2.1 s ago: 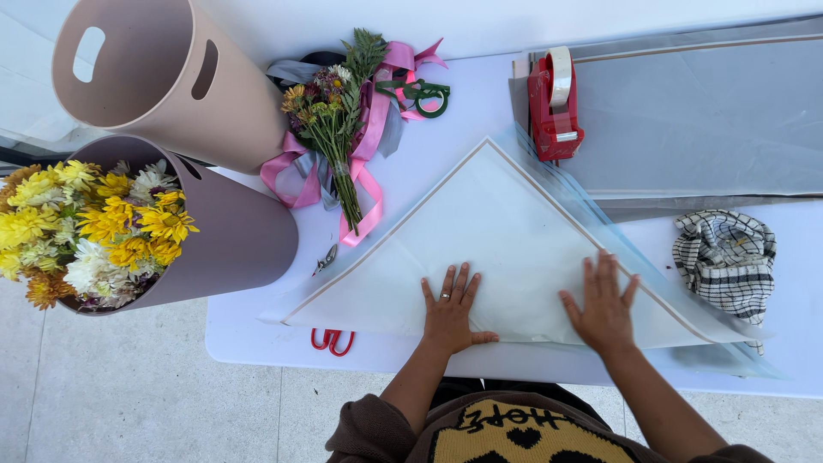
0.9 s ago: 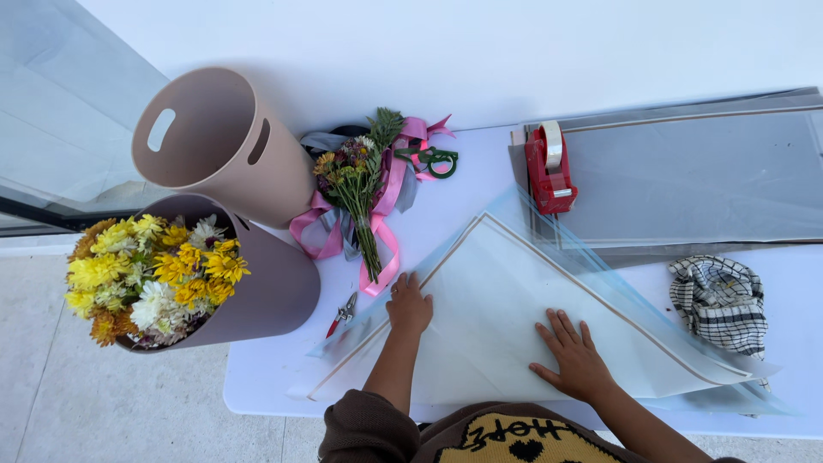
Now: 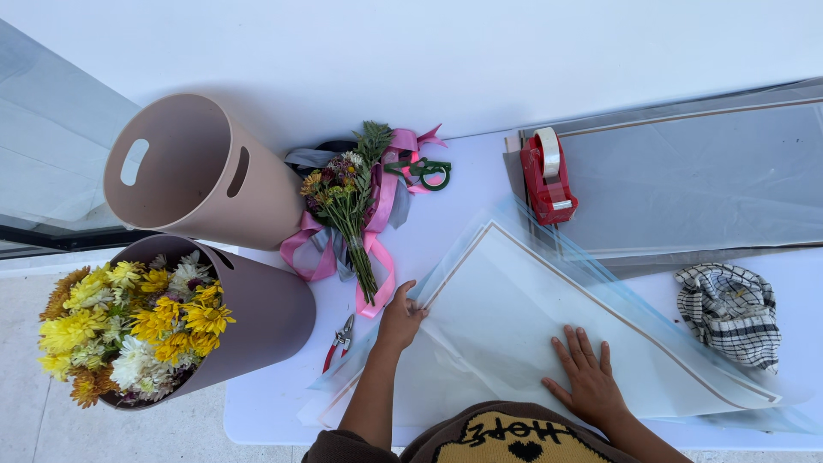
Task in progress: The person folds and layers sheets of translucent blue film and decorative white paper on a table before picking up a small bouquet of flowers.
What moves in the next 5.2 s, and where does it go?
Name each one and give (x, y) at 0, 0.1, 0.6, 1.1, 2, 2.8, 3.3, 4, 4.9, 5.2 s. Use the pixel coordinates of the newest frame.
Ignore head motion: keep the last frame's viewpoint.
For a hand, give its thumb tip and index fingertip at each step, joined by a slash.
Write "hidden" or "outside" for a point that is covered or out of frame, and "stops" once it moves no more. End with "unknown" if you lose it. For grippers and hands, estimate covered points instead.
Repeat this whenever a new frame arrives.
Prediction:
white wrapping paper with gold border: (512, 341) (510, 341) (510, 338) (516, 330) (519, 327) (522, 331) (516, 333) (518, 328) stops
left hand: (425, 312)/(417, 288) (420, 310)/(413, 277) (415, 292)/(424, 285) (419, 281)/(425, 270) (477, 386)/(464, 345) (431, 376)/(426, 342) (396, 376)/(394, 347) (426, 380)/(421, 349) (533, 378)/(533, 347) (552, 379)/(550, 348)
right hand: (546, 381)/(554, 337) (544, 377)/(551, 333) (537, 376)/(541, 330) (532, 373)/(543, 325) (531, 368)/(545, 326) (418, 397)/(415, 361) (408, 399)/(410, 360) (436, 387)/(434, 350) (565, 385)/(565, 351) (604, 391)/(605, 356)

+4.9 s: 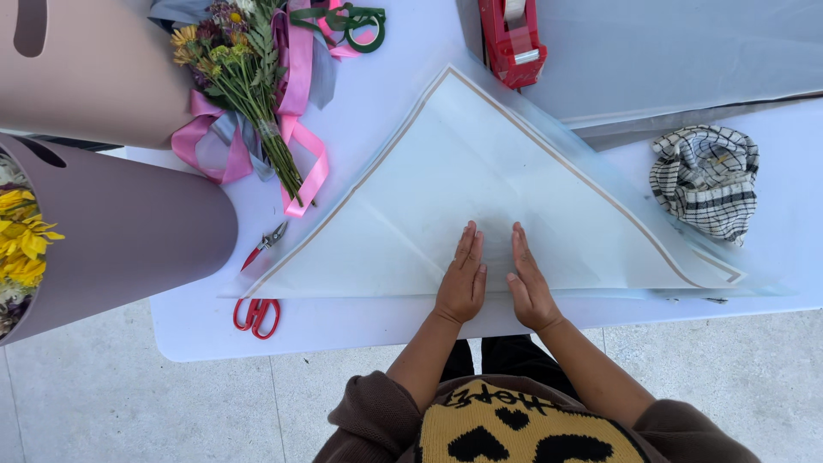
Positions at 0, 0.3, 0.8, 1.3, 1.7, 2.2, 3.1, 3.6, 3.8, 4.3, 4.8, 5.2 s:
white wrapping paper with gold border: (473, 212) (471, 216) (464, 219) (466, 208) (466, 194) (461, 206) (466, 209) (461, 219) (460, 222) (464, 224) (462, 213) (464, 210)
translucent blue film sheet: (495, 219) (494, 221) (492, 225) (494, 227) (489, 220) (481, 223) (488, 234) (506, 283) stops
left hand: (482, 266)/(482, 233) (503, 265)/(502, 232) (547, 262)/(552, 229) (459, 278)/(464, 251) (428, 275)/(419, 242) (414, 287)/(420, 255) (412, 290)/(419, 264) (407, 286)/(416, 255) (405, 289)/(422, 263) (425, 265)/(416, 263) (425, 270)/(426, 220) (446, 251)/(436, 191)
right hand: (515, 270)/(517, 234) (556, 273)/(561, 236) (628, 263)/(638, 225) (541, 275)/(541, 238) (505, 257)/(500, 233) (486, 284)/(483, 253) (510, 282)/(490, 258) (503, 262)/(494, 241) (494, 278)/(492, 247) (521, 232)/(545, 202) (523, 240)/(554, 200) (526, 211)/(557, 180)

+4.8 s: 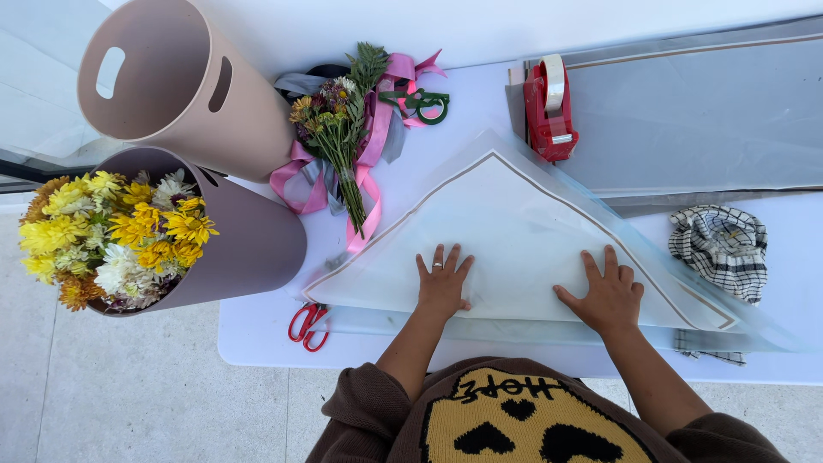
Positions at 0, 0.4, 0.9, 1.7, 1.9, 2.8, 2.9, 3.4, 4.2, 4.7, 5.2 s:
white wrapping paper with gold border: (504, 257) (505, 256) (505, 247) (500, 248) (496, 251) (498, 252) (501, 253) (503, 262) (496, 274) (494, 249) (483, 230)
left hand: (468, 304)/(472, 260) (487, 288)/(482, 237) (500, 237)/(501, 190) (465, 192)/(442, 163) (463, 200)/(445, 180) (459, 200)/(446, 182) (455, 203)/(452, 191) (463, 218)/(462, 196) (440, 223)/(435, 213) (428, 184)/(420, 178) (415, 181)/(415, 174)
right hand: (556, 285)/(586, 255) (560, 262)/(588, 238) (560, 242)/(583, 219) (526, 234)/(536, 204) (526, 233)/(536, 204) (531, 231)/(540, 206) (538, 223)/(547, 198) (574, 215)/(553, 207) (541, 213)/(541, 210) (537, 180)/(546, 180) (504, 231)/(515, 201)

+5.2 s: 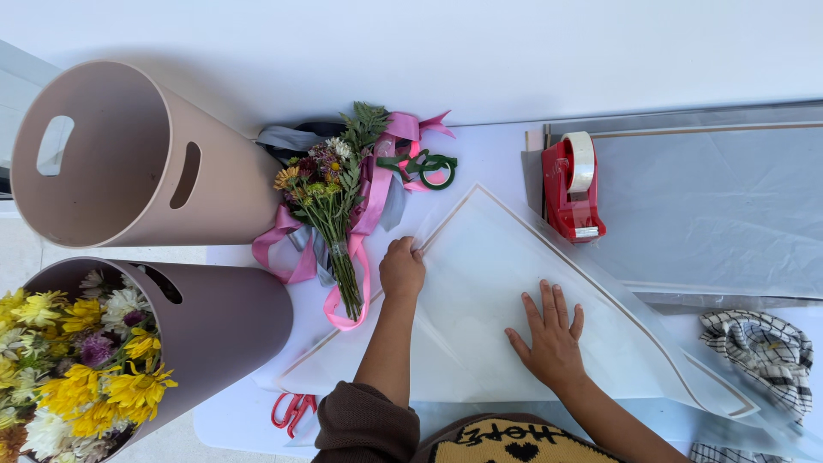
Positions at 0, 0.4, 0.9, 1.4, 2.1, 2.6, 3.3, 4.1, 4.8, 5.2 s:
piece of clear tape: hidden hidden hidden hidden hidden hidden (577, 219) (586, 210) (585, 245) (582, 252)
left hand: (415, 254)/(414, 243) (484, 309)/(486, 289) (542, 375)/(533, 328) (551, 374)/(525, 323) (541, 392)/(528, 332) (521, 342)/(525, 316) (505, 324)/(550, 268) unknown
right hand: (513, 328)/(527, 295) (511, 330)/(524, 296) (597, 386)/(599, 379) (707, 391)/(696, 393) (676, 382)/(708, 396) (539, 324)/(534, 304) (586, 215)/(592, 212) (588, 218)/(581, 220) (588, 250)/(582, 262) (584, 263)/(584, 279)

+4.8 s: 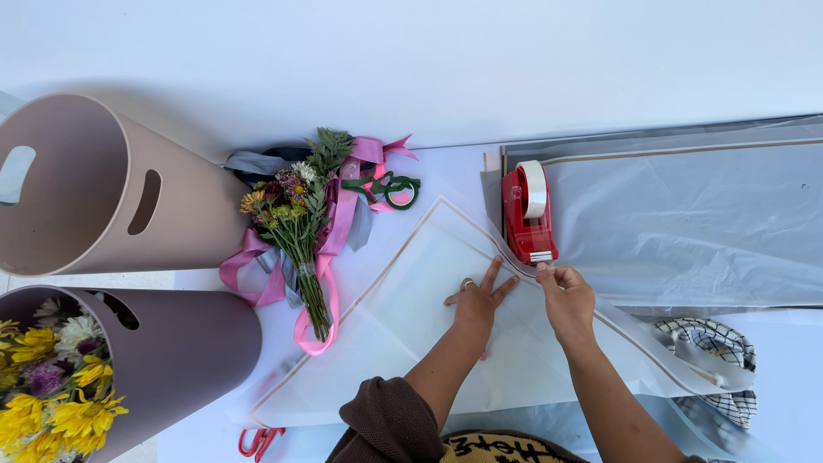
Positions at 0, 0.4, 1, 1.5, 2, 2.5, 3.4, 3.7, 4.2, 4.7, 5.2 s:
piece of clear tape: (541, 260) (541, 266) (542, 263) (547, 272) (525, 357) (485, 426) (455, 417) (459, 419) (454, 414) (454, 409) (459, 415)
left hand: (466, 327)/(519, 279) (470, 329)/(521, 279) (466, 328)/(520, 279) (467, 331)/(521, 284) (478, 362)/(469, 330) (461, 405)/(463, 376) (441, 410)/(450, 396) (457, 423)/(456, 414) (447, 418)/(445, 417) (447, 412)/(439, 409) (445, 412)/(436, 410)
right hand: (543, 264)/(539, 276) (542, 277)/(544, 292) (540, 267)/(547, 289) (550, 278)/(560, 293) (536, 357)/(548, 374) (496, 431)/(509, 440) (466, 419)/(476, 424) (467, 421)/(477, 424) (458, 414)/(473, 414) (457, 410)/(476, 410) (476, 419)/(507, 423)

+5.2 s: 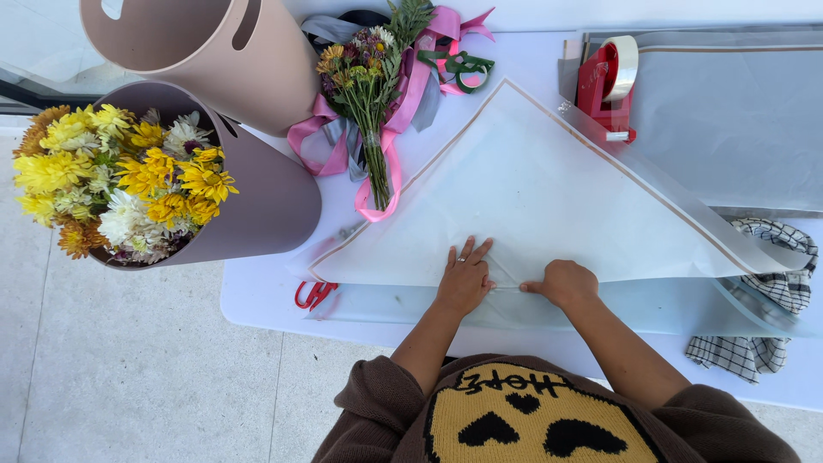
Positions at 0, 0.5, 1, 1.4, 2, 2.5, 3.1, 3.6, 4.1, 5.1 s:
white wrapping paper with gold border: (517, 212) (517, 211) (518, 220) (529, 221) (570, 217) (529, 224) (519, 216) (540, 221) (544, 218) (543, 202)
translucent blue film sheet: (530, 311) (525, 302) (525, 298) (528, 291) (569, 277) (523, 294) (521, 293) (539, 300) (541, 303) (537, 296)
piece of clear tape: (507, 287) (524, 283) hidden hidden hidden hidden hidden hidden hidden hidden
left hand: (491, 285)/(483, 283) (498, 293)/(504, 286) (480, 327)/(467, 298) (480, 318)/(484, 310) (531, 338)/(535, 333) (476, 279)/(451, 266) (461, 262)/(455, 277) (401, 177)/(386, 154) (389, 166)/(393, 173) (437, 214)/(418, 188)
right hand: (525, 288)/(553, 295) (538, 292)/(545, 288) (552, 298)/(552, 291) (526, 348)/(526, 295) (574, 294)/(564, 274) (495, 321)/(495, 292) (485, 285)/(488, 273) (516, 268)/(517, 293) (523, 265)/(529, 292) (501, 270)/(501, 276)

